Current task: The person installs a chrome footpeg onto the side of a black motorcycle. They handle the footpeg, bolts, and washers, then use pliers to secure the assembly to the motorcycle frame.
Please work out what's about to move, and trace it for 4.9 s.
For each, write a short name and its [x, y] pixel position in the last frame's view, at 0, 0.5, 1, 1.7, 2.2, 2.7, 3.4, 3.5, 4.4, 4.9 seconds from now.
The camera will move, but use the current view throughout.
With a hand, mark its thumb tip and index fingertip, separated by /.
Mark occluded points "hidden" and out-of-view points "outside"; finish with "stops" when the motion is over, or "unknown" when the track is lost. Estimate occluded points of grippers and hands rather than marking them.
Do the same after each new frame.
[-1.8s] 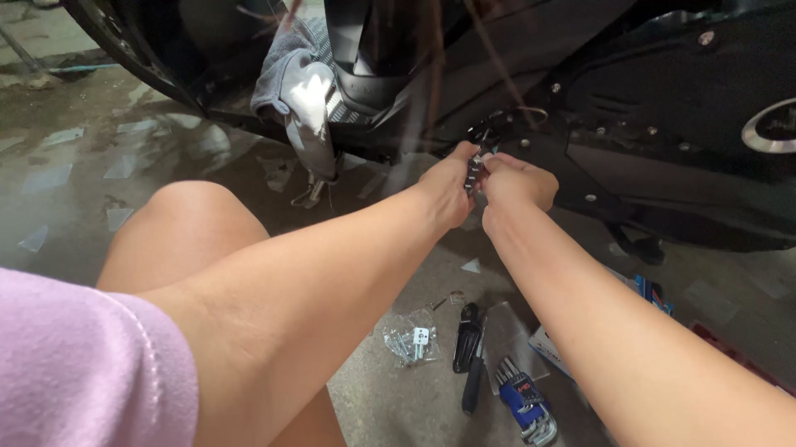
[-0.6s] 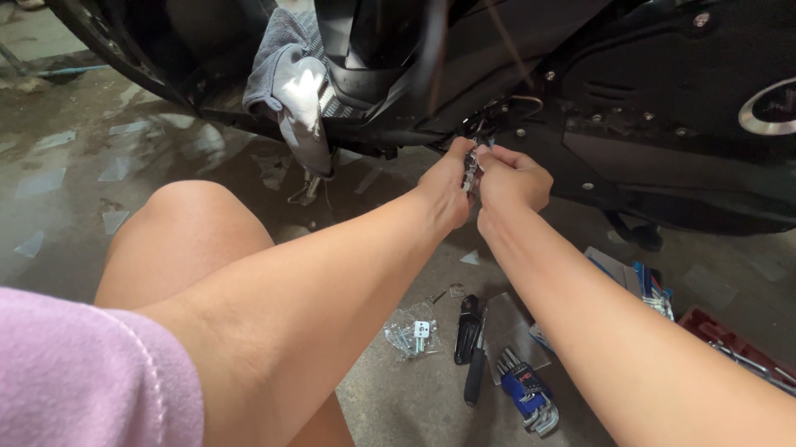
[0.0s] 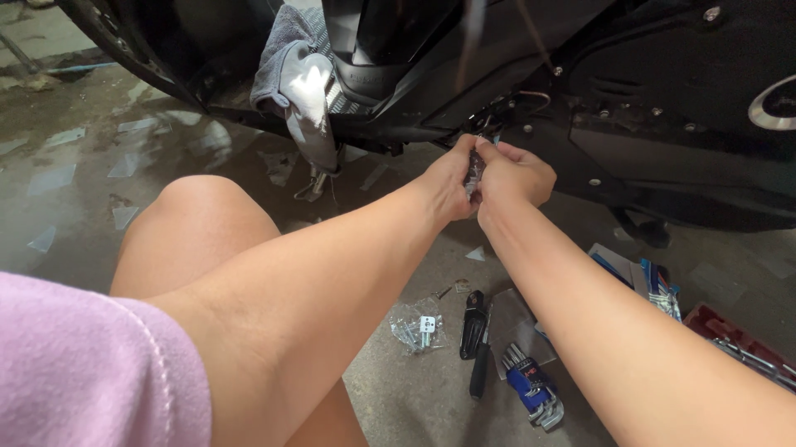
chrome footpeg: [474, 174] [469, 168] [471, 165] [472, 167] [478, 174] [493, 158] [505, 141] [504, 143] [500, 148] [487, 161]
left hand: [478, 135]/[487, 154] [472, 136]/[475, 154] [475, 133]/[476, 149] [476, 135]/[476, 152] [484, 138]/[487, 155] [494, 137]/[493, 149] [507, 126]/[506, 136] [497, 122]/[502, 137] [500, 130]/[504, 136] [493, 126]/[497, 146]
right hand: [483, 144]/[493, 148] [480, 139]/[485, 145] [484, 139]/[496, 146] [486, 132]/[491, 142] [494, 134]/[506, 139] [504, 131]/[502, 135] [522, 130]/[511, 136] [525, 129]/[514, 138] [533, 132]/[515, 133] [533, 132]/[523, 134]

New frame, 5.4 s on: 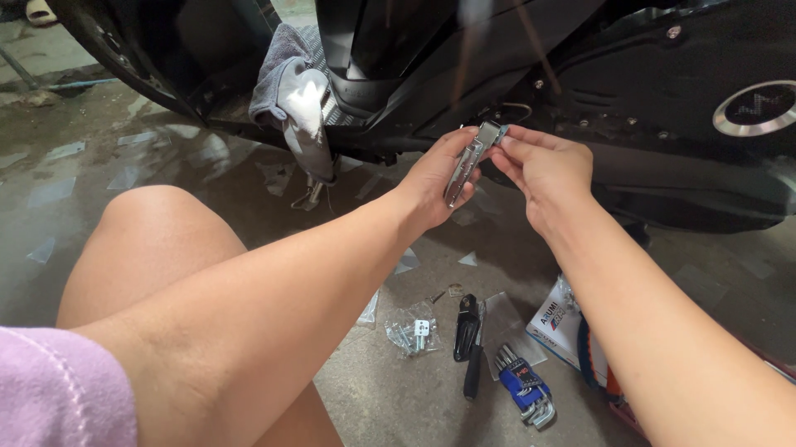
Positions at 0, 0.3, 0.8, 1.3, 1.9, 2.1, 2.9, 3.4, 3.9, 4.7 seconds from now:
chrome footpeg: [470, 163] [468, 164] [469, 166] [473, 161] [475, 162] [475, 162] [474, 173] [470, 182] [442, 200] [399, 194]
left hand: [472, 129]/[477, 130] [477, 120]/[483, 148] [471, 125]/[483, 148] [474, 125]/[481, 145] [471, 122]/[487, 149] [476, 120]/[493, 147] [480, 134]/[487, 158] [476, 142]/[480, 166] [447, 160]/[454, 179] [392, 160]/[408, 170]
right hand: [508, 138]/[505, 132] [501, 135]/[502, 132] [503, 134]/[501, 128] [499, 128]/[500, 121] [497, 130]/[501, 121] [504, 126]/[496, 131] [499, 149]/[496, 151] [489, 146]/[487, 155] [457, 167]/[458, 174] [415, 346]/[421, 323]

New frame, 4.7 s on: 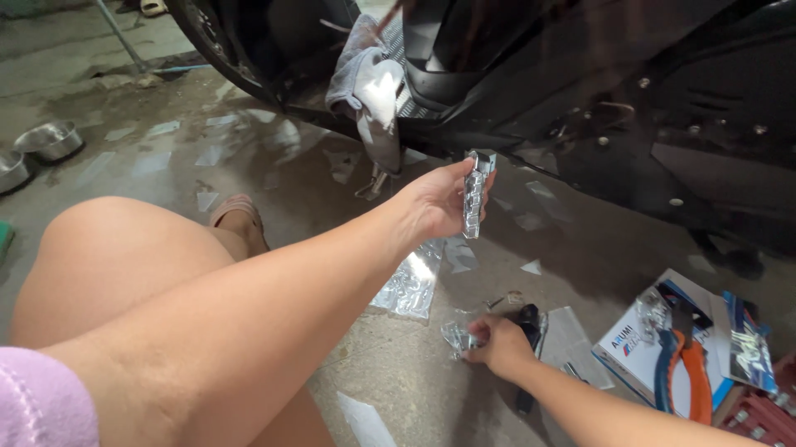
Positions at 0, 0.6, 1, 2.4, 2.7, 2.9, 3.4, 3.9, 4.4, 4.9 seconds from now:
right hand: [468, 356]/[477, 332] [492, 348]/[484, 343] [499, 340]/[483, 329] [480, 345]/[474, 332] [474, 359]/[467, 336] [476, 363]/[470, 340] [476, 360]/[481, 345] [479, 334]/[482, 325] [469, 346]/[471, 333] [495, 318]/[499, 309]

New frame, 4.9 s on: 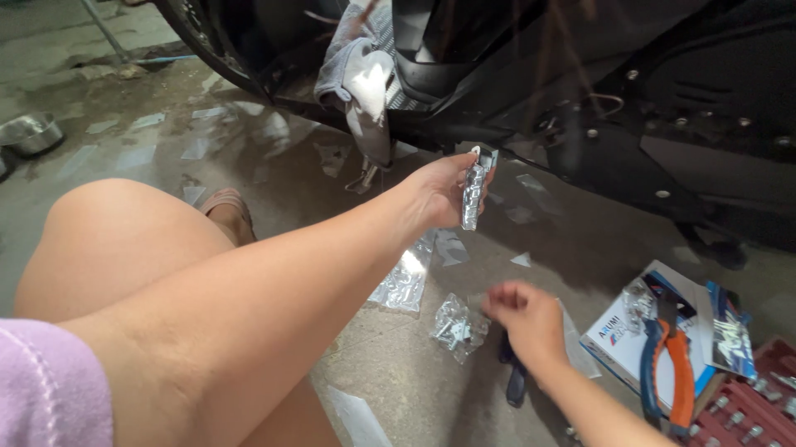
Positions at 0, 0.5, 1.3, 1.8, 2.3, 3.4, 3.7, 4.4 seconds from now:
chrome footpeg: [475, 189] [498, 175] [495, 152] [507, 171] [531, 190] [536, 183] stops
small clear bag of bolts: [458, 328] [458, 328] [458, 328] [459, 334] [474, 332] stops
left hand: [475, 153]/[489, 164] [507, 132]/[522, 151] [505, 103]/[521, 124] [518, 126]/[530, 146] [548, 147]/[563, 165] [544, 142]/[555, 156] [539, 140]/[552, 155] [542, 141]/[548, 153]
right hand: [487, 307]/[490, 298] [559, 163]/[552, 148] [507, 294]/[504, 290] [482, 340]/[471, 326] [544, 231]/[532, 218] [562, 141]/[573, 138] [562, 140]/[574, 135] [565, 140]/[583, 137]

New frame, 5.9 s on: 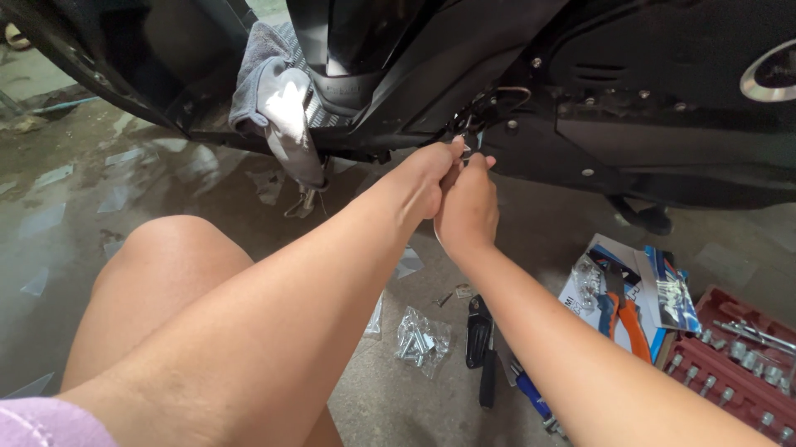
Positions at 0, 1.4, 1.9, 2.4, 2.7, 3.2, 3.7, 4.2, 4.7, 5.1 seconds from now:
chrome footpeg: [463, 159] [464, 153] [470, 154] [467, 142] [468, 141] [453, 178] [468, 168] [462, 172] [457, 179] [450, 145]
left hand: [461, 138]/[470, 154] [459, 137]/[461, 146] [468, 133]/[474, 152] [474, 136]/[477, 156] [472, 135]/[476, 156] [473, 134]/[484, 160] [483, 132]/[476, 146] [484, 133]/[476, 149] [480, 130]/[475, 168] [456, 131]/[458, 145]
right hand: [450, 159]/[456, 173] [450, 154]/[471, 161] [454, 150]/[473, 163] [447, 147]/[456, 148] [451, 149]/[455, 161] [457, 158]/[450, 175] [503, 138]/[482, 156] [491, 125]/[484, 135] [481, 125]/[477, 134] [470, 129]/[467, 132]

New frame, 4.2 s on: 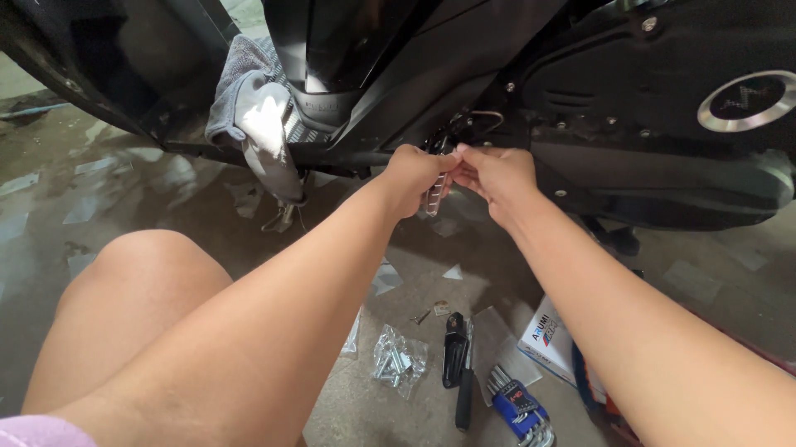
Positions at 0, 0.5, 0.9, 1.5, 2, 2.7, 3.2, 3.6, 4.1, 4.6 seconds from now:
chrome footpeg: [438, 191] [427, 200] [410, 168] [414, 165] [414, 189] stops
small clear bag of bolts: [399, 360] [399, 360] [399, 360] [399, 360] [399, 360] [385, 354] [378, 358] [374, 349] [347, 358] [347, 358]
slim silver bolt: hidden hidden hidden hidden hidden hidden hidden hidden [420, 278] [396, 141]
left hand: [457, 155]/[450, 170] [453, 153]/[449, 189] [429, 154]/[432, 166] [434, 152]/[434, 172] [425, 176]/[424, 190] [377, 362]/[374, 364] [378, 351]/[377, 351] [374, 356]/[375, 345] [381, 298]/[377, 310] [385, 130]/[398, 149]
right hand: [464, 148]/[457, 158] [454, 148]/[450, 156] [443, 152]/[441, 154] [446, 149]/[445, 152] [442, 290]/[436, 284] [406, 351]/[406, 336] [399, 362]/[402, 351] [395, 369]/[399, 357] [420, 286]/[417, 269] [406, 141]/[407, 132]

